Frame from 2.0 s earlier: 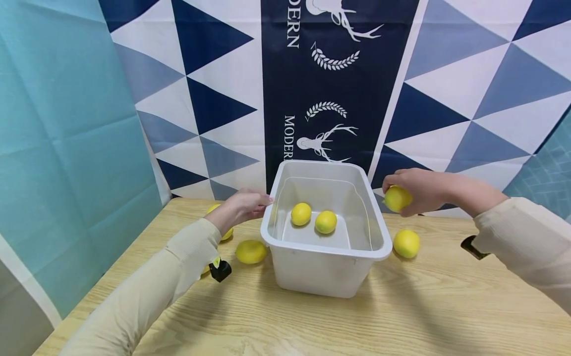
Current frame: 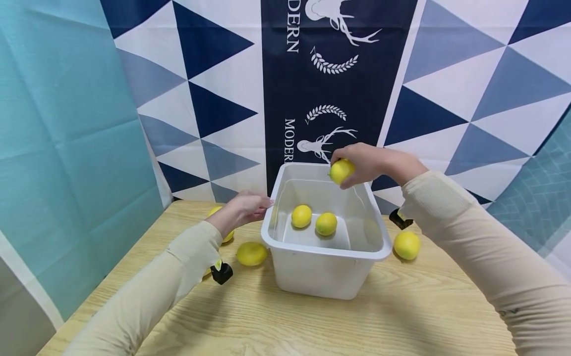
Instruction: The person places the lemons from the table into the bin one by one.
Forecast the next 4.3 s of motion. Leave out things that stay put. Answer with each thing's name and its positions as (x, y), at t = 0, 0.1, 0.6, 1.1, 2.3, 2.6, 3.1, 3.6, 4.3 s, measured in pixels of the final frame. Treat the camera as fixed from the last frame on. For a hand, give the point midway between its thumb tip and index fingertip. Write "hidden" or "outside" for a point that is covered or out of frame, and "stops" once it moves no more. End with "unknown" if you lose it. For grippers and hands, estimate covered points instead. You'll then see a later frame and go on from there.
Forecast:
yellow lemon: (343, 172) (340, 175) (328, 177) (326, 174) (303, 230) stops
right hand: (346, 179) (345, 181) (333, 183) (330, 176) (344, 180) (352, 181) (371, 186) (393, 196) (410, 213)

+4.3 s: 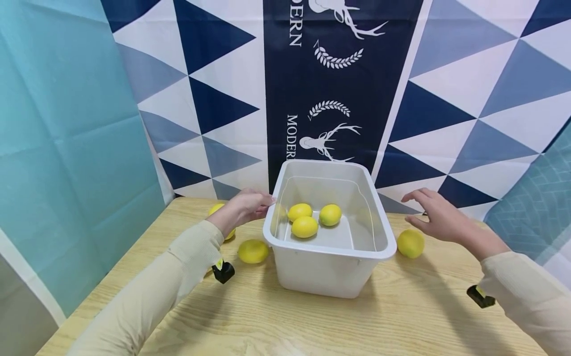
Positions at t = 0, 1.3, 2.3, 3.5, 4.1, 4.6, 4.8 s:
right hand: (414, 212) (424, 240) (405, 242) (396, 242) (401, 244) (404, 244) (406, 245)

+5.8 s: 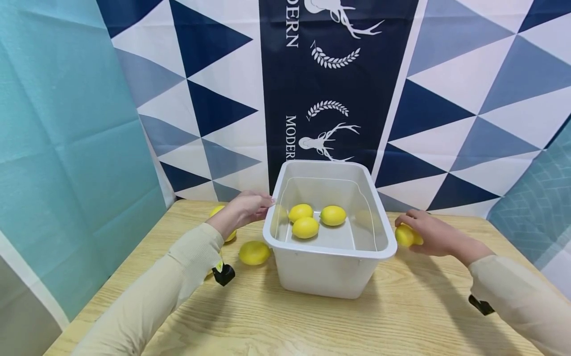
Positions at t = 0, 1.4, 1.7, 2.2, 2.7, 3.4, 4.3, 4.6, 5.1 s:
yellow lemon: (408, 235) (408, 232) (410, 231) (411, 227) (410, 224) (408, 215) (404, 210) (403, 206) (402, 198)
right hand: (412, 240) (413, 238) (413, 236) (415, 233) (414, 229) (412, 221) (408, 216) (407, 213) (407, 204)

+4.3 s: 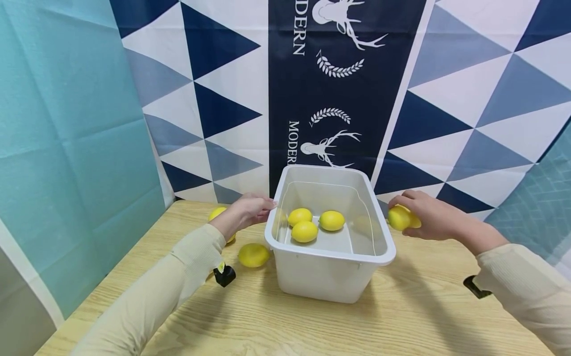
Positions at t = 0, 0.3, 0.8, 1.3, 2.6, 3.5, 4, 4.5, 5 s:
yellow lemon: (402, 218) (401, 214) (400, 206) (398, 200) (377, 195) (351, 185) (333, 179) (330, 247) (330, 247)
right hand: (406, 224) (405, 220) (405, 211) (403, 205) (382, 201) (355, 191) (336, 183) (336, 181) (363, 194)

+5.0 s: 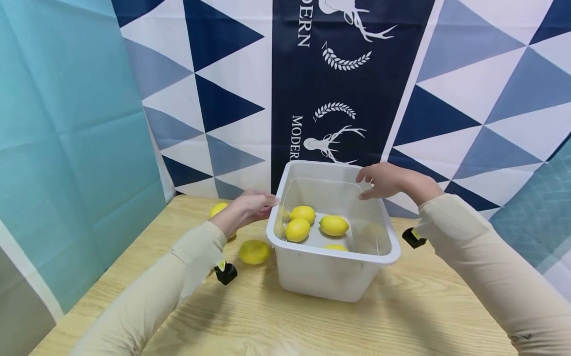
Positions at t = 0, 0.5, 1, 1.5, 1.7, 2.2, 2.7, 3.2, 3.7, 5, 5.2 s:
left hand: (289, 201) (288, 201) (289, 201) (288, 201) (288, 200) (286, 203) (281, 212) (270, 229) (267, 248) (267, 252) (263, 251)
right hand: (367, 191) (383, 200) (386, 199) (384, 202) (391, 207) stops

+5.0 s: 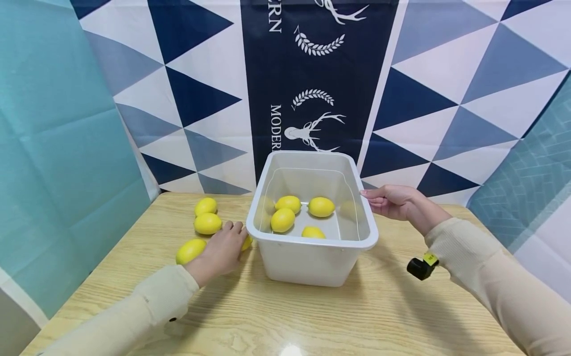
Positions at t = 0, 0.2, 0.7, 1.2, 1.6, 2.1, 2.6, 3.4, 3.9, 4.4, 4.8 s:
yellow lemon: (240, 241) (235, 241) (231, 242) (229, 245) (230, 244) (236, 248) (235, 249) (236, 256) (236, 259) (230, 256) (227, 255)
left hand: (252, 244) (248, 243) (244, 244) (243, 249) (242, 248) (248, 251) (249, 253) (252, 258) (250, 263) (243, 259) (241, 259)

